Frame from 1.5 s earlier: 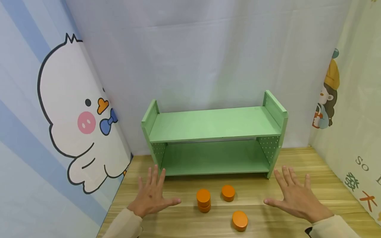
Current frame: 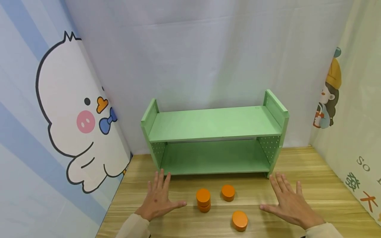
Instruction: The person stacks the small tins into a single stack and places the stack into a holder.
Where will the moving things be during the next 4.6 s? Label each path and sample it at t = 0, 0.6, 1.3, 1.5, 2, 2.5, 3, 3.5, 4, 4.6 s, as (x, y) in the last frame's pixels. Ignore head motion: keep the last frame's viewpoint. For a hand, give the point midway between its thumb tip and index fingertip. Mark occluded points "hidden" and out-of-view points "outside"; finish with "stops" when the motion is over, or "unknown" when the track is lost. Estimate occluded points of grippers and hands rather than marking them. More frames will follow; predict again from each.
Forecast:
right hand: (258, 185) (257, 187) (254, 189) (254, 190) (253, 193) (250, 195) (247, 199) (245, 203) (243, 205) (240, 208)

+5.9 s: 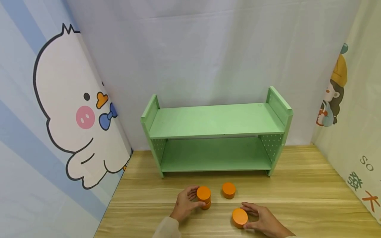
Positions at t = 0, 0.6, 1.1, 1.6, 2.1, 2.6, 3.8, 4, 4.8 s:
small round orange tin: (240, 218) (239, 217) (238, 214) (237, 211) (235, 207) (233, 203) (227, 199) (226, 198) (222, 195)
right hand: (236, 208) (236, 208) (235, 205) (234, 202) (233, 199) (231, 195) (225, 191) (224, 190) (220, 188)

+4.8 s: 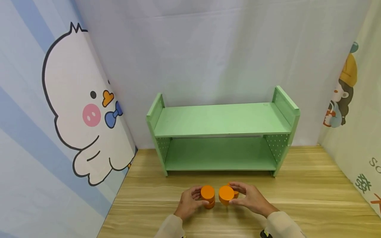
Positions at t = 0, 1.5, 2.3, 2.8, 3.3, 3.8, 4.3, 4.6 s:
small round orange tin: (226, 195) (221, 190) (217, 189) (215, 189) (212, 188) (211, 189) stops
right hand: (224, 187) (219, 183) (215, 182) (213, 182) (210, 182) (209, 182) stops

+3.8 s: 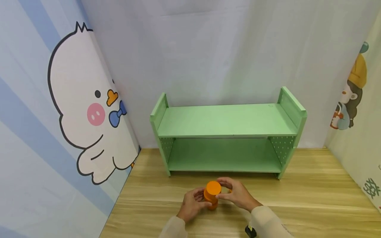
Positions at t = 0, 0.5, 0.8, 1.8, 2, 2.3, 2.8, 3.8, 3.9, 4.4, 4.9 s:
right hand: (212, 183) (211, 183) (211, 183) (210, 183) (211, 183) (215, 182) (221, 181) (229, 183) (229, 183) (231, 183) (232, 184)

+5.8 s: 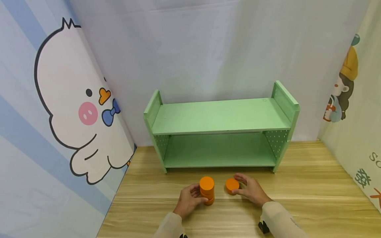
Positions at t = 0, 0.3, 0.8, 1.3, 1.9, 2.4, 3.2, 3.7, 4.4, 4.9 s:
small round orange tin: (232, 186) (232, 186) (232, 186) (232, 186) (232, 184) (230, 183) (228, 181) (227, 180) (226, 180) (224, 178)
right hand: (228, 179) (228, 179) (228, 179) (229, 179) (229, 178) (227, 176) (225, 175) (224, 174) (222, 173) (221, 173)

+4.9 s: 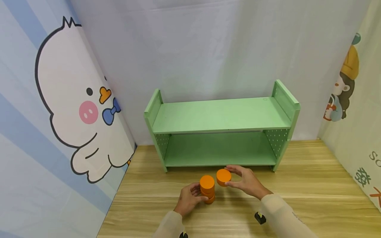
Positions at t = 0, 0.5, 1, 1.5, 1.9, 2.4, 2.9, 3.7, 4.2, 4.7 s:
small round orange tin: (224, 177) (223, 176) (221, 175) (220, 175) (219, 175) (216, 175) (213, 177) (209, 177) stops
right hand: (221, 171) (220, 170) (219, 170) (218, 169) (217, 169) (214, 170) (211, 170) (207, 171) stops

